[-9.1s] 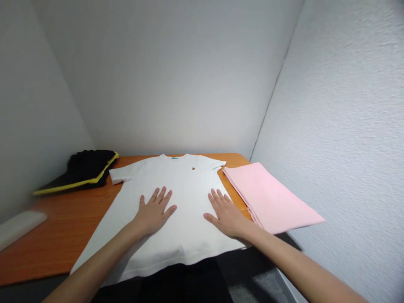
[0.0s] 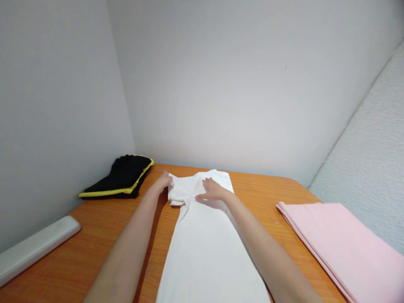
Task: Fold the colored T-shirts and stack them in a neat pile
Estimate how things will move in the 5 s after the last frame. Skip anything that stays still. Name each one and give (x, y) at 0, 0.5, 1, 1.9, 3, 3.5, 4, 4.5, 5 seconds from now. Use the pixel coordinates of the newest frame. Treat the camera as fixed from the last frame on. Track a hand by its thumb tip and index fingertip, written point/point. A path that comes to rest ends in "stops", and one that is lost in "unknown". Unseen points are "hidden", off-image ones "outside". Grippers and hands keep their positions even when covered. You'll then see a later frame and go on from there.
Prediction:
white T-shirt: (203, 231) (205, 233) (212, 244) (211, 246) (218, 268) (216, 283) outside (214, 238) (213, 242)
left hand: (175, 176)/(173, 176) (194, 167)/(193, 163) (198, 218)/(204, 201) (186, 209)/(198, 205) outside outside outside (189, 199)/(188, 201) (188, 203)/(186, 196)
right hand: (195, 198)/(200, 182) (191, 205)/(199, 183) (223, 205)/(223, 200) (219, 191)/(224, 190) outside outside outside (238, 205)/(242, 217) (235, 210)/(242, 213)

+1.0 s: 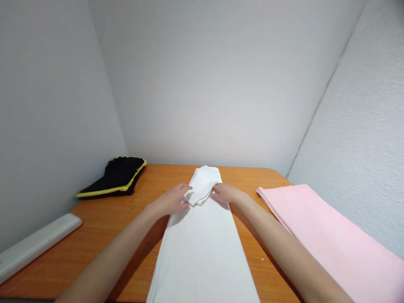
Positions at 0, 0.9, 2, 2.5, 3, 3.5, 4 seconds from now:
white T-shirt: (202, 227) (201, 229) (204, 239) (202, 250) (210, 287) (204, 222) (203, 225)
left hand: (188, 206)/(194, 191) (177, 200)/(188, 195) outside/(179, 273) outside/(169, 300) outside/(147, 301) (181, 191)/(180, 193) (179, 195)/(178, 189)
right hand: (211, 195)/(212, 190) (207, 183)/(212, 182) outside/(237, 262) (254, 298)/(235, 279) outside (223, 192)/(227, 202) (221, 197)/(228, 199)

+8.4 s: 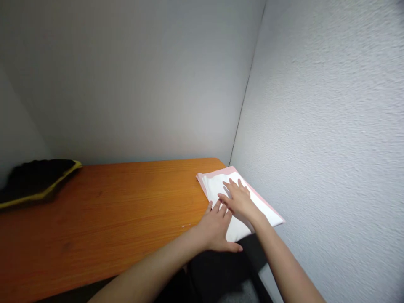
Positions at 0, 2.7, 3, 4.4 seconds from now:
black T-shirt with heart print: (35, 178) (35, 178) (35, 178) (129, 264)
right hand: (221, 194)/(224, 183) (205, 195)/(208, 184) (194, 195)/(196, 193) (197, 203)/(195, 188)

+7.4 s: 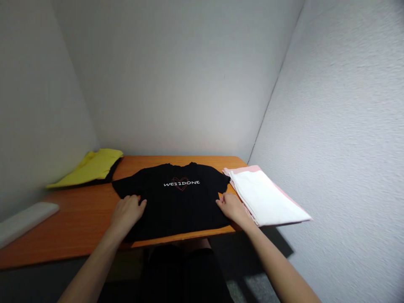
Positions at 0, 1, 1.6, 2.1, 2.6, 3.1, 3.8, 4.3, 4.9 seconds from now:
black T-shirt with heart print: (178, 200) (176, 205) (176, 206) (176, 208) (171, 205) (173, 212) (177, 215) (185, 210) (185, 210)
left hand: (143, 198)/(136, 205) (236, 240)/(225, 210) (233, 229)/(224, 211) (217, 218)/(217, 212) (159, 222)/(160, 213) (124, 245)/(128, 242) (126, 251)/(128, 251) (157, 232)/(160, 218) (166, 190)/(168, 187)
right hand: (219, 199)/(221, 205) (202, 178)/(208, 170) (210, 173)/(213, 172) (214, 167)/(217, 170) (173, 150)/(176, 150) (150, 170)/(153, 170) (126, 165)/(130, 175) (162, 185)/(169, 173) (163, 185)/(169, 168)

